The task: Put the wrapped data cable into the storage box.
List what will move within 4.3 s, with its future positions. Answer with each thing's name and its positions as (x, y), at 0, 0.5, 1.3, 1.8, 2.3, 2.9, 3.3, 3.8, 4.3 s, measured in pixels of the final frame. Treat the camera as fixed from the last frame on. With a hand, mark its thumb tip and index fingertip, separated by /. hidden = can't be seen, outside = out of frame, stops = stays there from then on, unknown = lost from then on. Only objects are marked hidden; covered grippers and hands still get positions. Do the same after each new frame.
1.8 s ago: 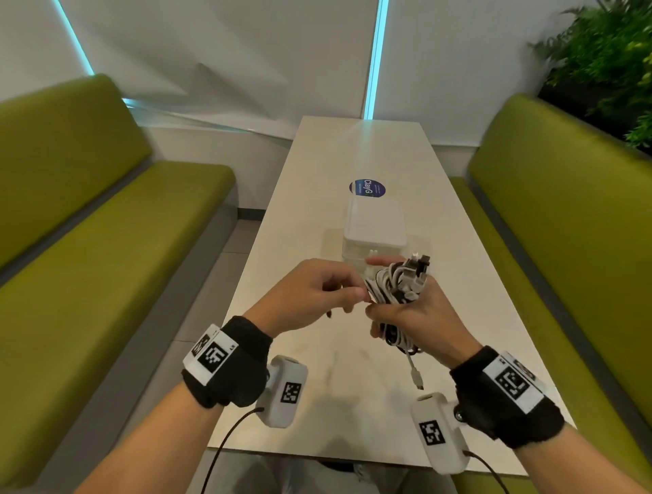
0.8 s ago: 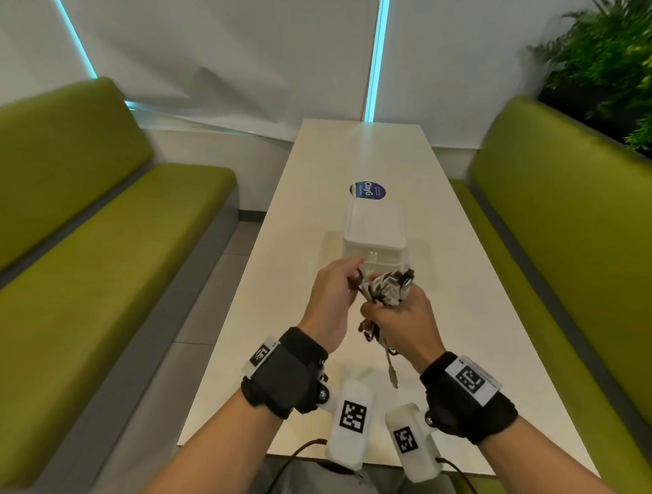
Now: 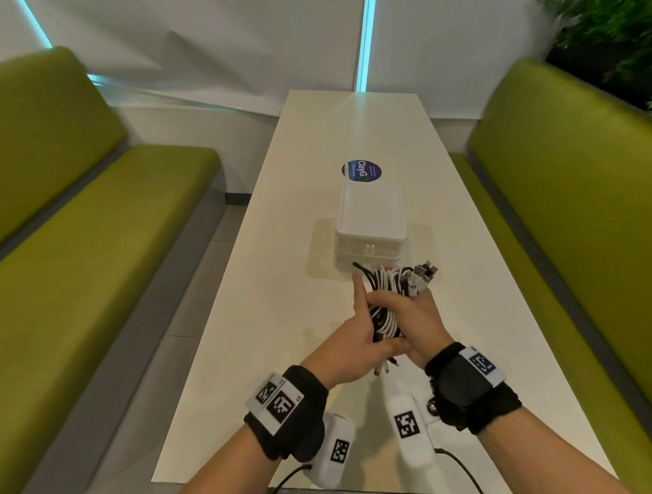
bundle of black and white data cables: (389, 295) (387, 308) (407, 281) (408, 270) (424, 337) (432, 411) (426, 396) (362, 384) (356, 379)
white plastic storage box: (371, 222) (371, 222) (371, 222) (368, 213) (374, 265) (367, 308) stops
clear plastic drawer: (367, 260) (367, 260) (374, 262) (370, 258) (370, 315) (375, 380) (376, 411) (373, 424) (367, 427)
left hand: (410, 340)/(355, 267) (369, 277)/(376, 263) (364, 265)/(364, 267) (361, 257)/(353, 261) (372, 320)/(353, 317) (381, 400)/(367, 376) (362, 418)/(367, 413) (376, 439)/(374, 426) (363, 425)/(368, 425)
right hand: (372, 297)/(370, 280) (368, 301)/(362, 292) (388, 282)/(384, 243) (391, 274)/(384, 240) (404, 350)/(401, 325) (414, 426)/(393, 356) (405, 412)/(396, 353) (375, 410)/(369, 396) (365, 398)/(373, 386)

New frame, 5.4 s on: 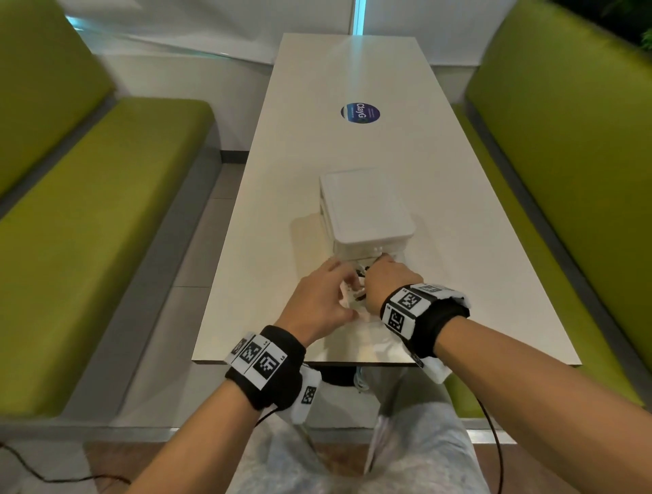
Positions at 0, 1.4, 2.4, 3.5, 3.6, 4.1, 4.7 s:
bundle of black and white data cables: (361, 285) (376, 275) (362, 263) (374, 279) (378, 277) (374, 280) (376, 273)
white plastic storage box: (365, 216) (365, 208) (365, 208) (365, 208) (365, 208) (359, 204) (357, 202)
clear plastic drawer: (367, 310) (376, 305) (368, 298) (378, 292) stops
left hand: (359, 315)/(362, 292) (358, 296)/(366, 278) (350, 307)/(356, 318) (356, 275)/(375, 263) (354, 272)/(375, 260) (345, 285)/(380, 257) (355, 296)/(375, 264)
right hand: (371, 295)/(390, 266) (370, 291)/(388, 268) (361, 270)/(393, 257) (364, 289)/(389, 255) (368, 285)/(380, 266) (371, 273)/(398, 251) (371, 295)/(391, 239)

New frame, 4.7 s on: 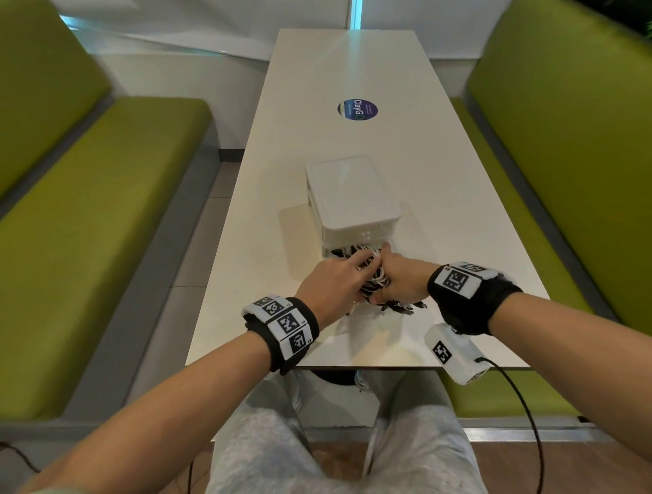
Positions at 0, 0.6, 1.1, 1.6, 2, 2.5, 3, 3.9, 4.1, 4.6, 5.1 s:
white plastic storage box: (351, 202) (351, 202) (351, 202) (351, 202) (351, 202) (371, 214) stops
clear plastic drawer: (370, 296) (370, 296) (370, 296) (370, 296) (370, 296) (381, 306) (380, 300) stops
left hand: (351, 299)/(371, 266) (377, 301)/(373, 254) (366, 299)/(362, 268) (353, 290)/(366, 258) (353, 295)/(361, 262) (367, 313)/(371, 272) (365, 301)/(372, 268) (382, 319)/(381, 286) (377, 325)/(379, 292) (366, 312)/(376, 289) (375, 314)/(373, 293)
right hand: (367, 298)/(387, 240) (365, 289)/(381, 242) (375, 290)/(382, 258) (389, 294)/(396, 242) (391, 281)/(391, 234) (381, 296)/(400, 258) (378, 303)/(378, 272) (391, 314)/(389, 300) (405, 335)/(394, 308) (376, 300)/(383, 294) (390, 311)/(393, 302)

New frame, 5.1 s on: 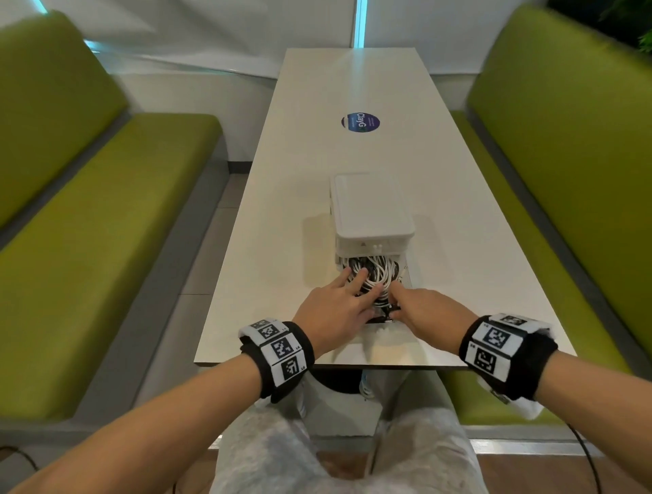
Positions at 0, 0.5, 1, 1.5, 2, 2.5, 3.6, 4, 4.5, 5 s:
clear plastic drawer: (377, 300) (377, 300) (377, 300) (377, 300) (377, 300) (376, 294) (379, 287) (383, 284) (380, 282) (379, 274)
left hand: (374, 313)/(374, 294) (373, 314)/(377, 285) (371, 308)/(382, 274) (379, 313)/(383, 300) (371, 312)/(380, 303) (367, 325)/(389, 314) (379, 296)/(383, 281) (377, 291)/(387, 281) (372, 290)/(381, 270) (363, 278)/(370, 279)
right hand: (389, 311)/(393, 302) (389, 317)/(384, 302) (369, 315)/(377, 318) (385, 317)/(381, 321) (387, 313)/(386, 272) (395, 330)/(378, 265) (388, 315)/(393, 232) (391, 308)/(394, 239) (379, 303)/(382, 224) (380, 294)/(381, 232)

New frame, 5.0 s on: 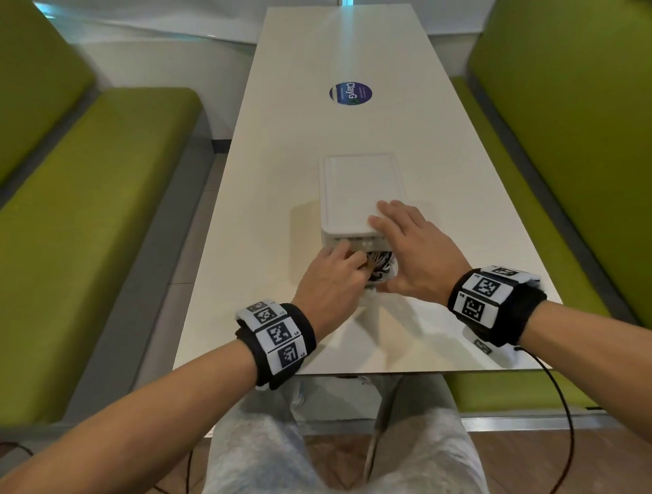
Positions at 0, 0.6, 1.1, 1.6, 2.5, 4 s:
bundle of black and white data cables: (378, 267) (363, 262) (366, 259) (370, 255) (374, 260) (357, 264)
clear plastic drawer: (372, 275) (365, 274) (362, 269) (364, 265) (366, 270) (357, 275)
left hand: (355, 278)/(362, 277) (334, 289)/(352, 270) (347, 280)/(352, 270) (339, 273)/(353, 261) (360, 254)/(353, 261) (337, 281)/(338, 282)
right hand: (374, 294)/(374, 224) (366, 266)/(390, 204) (363, 275)/(391, 196) (375, 267)/(391, 200) (399, 250)/(395, 204) (380, 261)/(390, 208)

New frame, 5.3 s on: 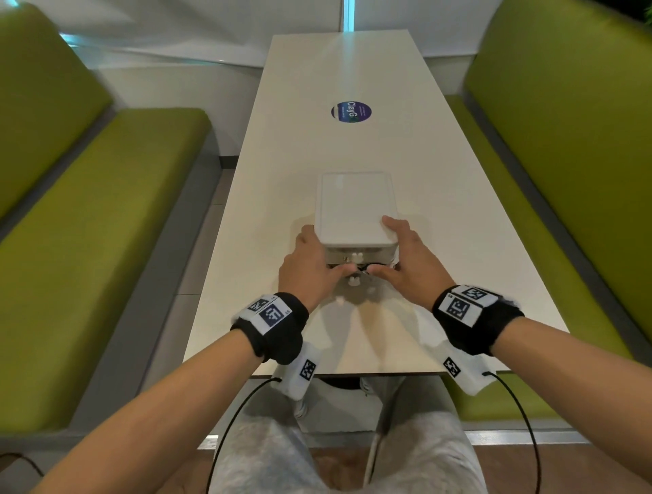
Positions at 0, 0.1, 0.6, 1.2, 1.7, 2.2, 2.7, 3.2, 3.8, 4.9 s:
bundle of black and white data cables: (360, 268) (357, 269) (350, 269) (351, 270) (358, 272) (355, 273) (352, 275) (353, 276) (345, 276) (369, 275)
left hand: (357, 263)/(319, 237) (351, 265)/(320, 235) (337, 264)/(319, 233) (338, 266)/(321, 233) (339, 268)/(321, 240) (342, 269)/(322, 240) (352, 283)/(323, 242) (355, 281)/(322, 238) (357, 286)/(327, 243) (355, 275)/(327, 243)
right hand: (367, 267)/(383, 219) (362, 266)/(384, 220) (366, 265)/(386, 219) (357, 264)/(399, 222) (377, 268)/(389, 234) (363, 272)/(393, 236) (372, 272)/(388, 251) (370, 272)/(387, 252) (351, 275)/(389, 253) (367, 283)/(391, 256)

